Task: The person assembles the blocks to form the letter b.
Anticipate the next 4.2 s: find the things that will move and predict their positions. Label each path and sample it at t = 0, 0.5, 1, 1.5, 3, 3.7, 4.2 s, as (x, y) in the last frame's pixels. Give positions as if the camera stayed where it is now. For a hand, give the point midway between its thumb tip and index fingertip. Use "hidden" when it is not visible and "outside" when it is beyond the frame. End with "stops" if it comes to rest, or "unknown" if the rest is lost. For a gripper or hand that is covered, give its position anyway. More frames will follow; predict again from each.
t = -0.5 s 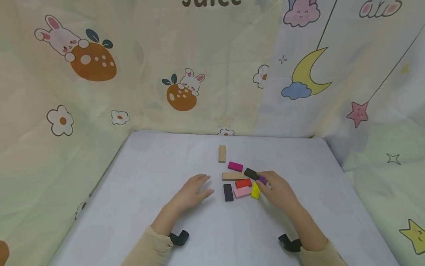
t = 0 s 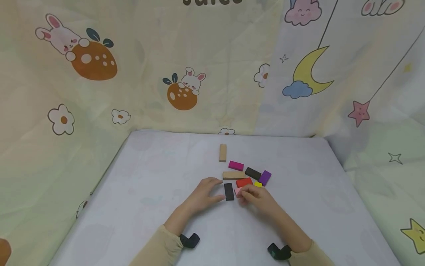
black block: (229, 191) (229, 191) (228, 192) (225, 196) (219, 201) stops
left hand: (225, 190) (229, 192) (229, 193) (226, 196) (219, 202) stops

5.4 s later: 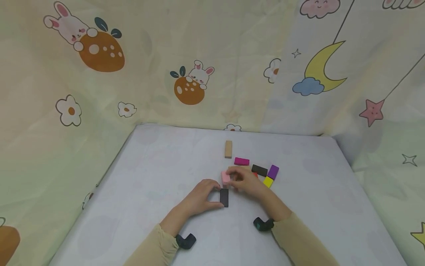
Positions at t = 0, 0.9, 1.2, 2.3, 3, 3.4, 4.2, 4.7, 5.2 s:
right hand: (228, 180) (226, 185) (227, 185) (227, 185) (242, 172) (236, 173) (235, 178) (238, 178) (239, 177)

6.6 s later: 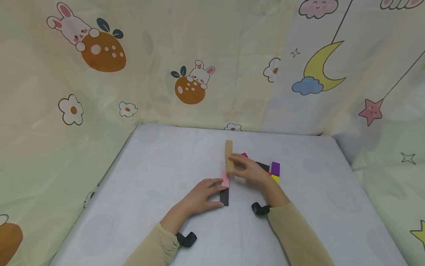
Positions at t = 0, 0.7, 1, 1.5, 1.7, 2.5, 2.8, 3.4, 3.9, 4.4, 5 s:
right hand: (231, 166) (225, 166) (226, 163) (225, 163) (225, 164) (225, 165) (226, 165) (226, 165) (226, 164) (237, 152) (234, 144)

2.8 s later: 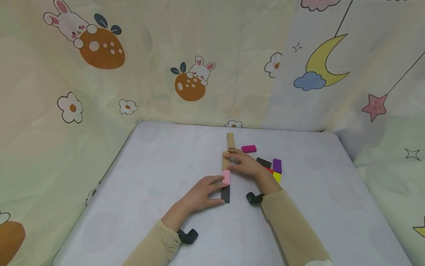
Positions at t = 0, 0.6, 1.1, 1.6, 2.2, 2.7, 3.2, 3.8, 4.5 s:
right hand: (227, 162) (227, 162) (227, 162) (238, 150) (235, 141) (234, 139) (233, 140) (230, 141) (230, 143)

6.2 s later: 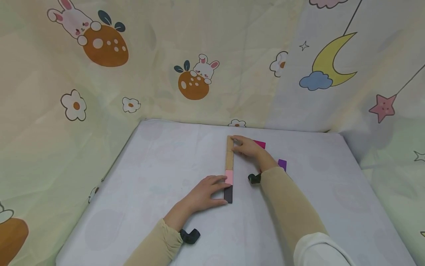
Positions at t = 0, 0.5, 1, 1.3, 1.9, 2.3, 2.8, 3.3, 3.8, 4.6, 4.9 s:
magenta block: (260, 144) (260, 144) (260, 144) (256, 144) (255, 146) (254, 147) (251, 148) (246, 154) (242, 157) stops
right hand: (233, 143) (240, 143) (247, 148) (256, 145) (260, 146) (258, 148) (255, 149) (249, 156) (245, 158) stops

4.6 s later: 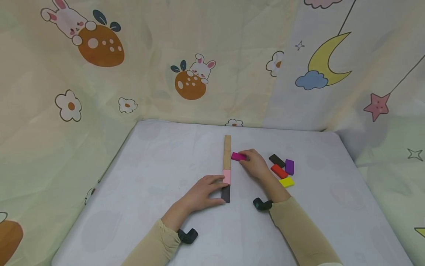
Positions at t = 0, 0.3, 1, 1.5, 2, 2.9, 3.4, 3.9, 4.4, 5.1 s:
yellow block: (287, 182) (287, 182) (287, 182) (287, 182) (283, 184) (283, 186) (283, 186) (283, 185) (271, 178) (257, 171)
right hand: (241, 158) (241, 157) (241, 157) (248, 160) (279, 172) (292, 181) (288, 188) (287, 187) (276, 180) (260, 171)

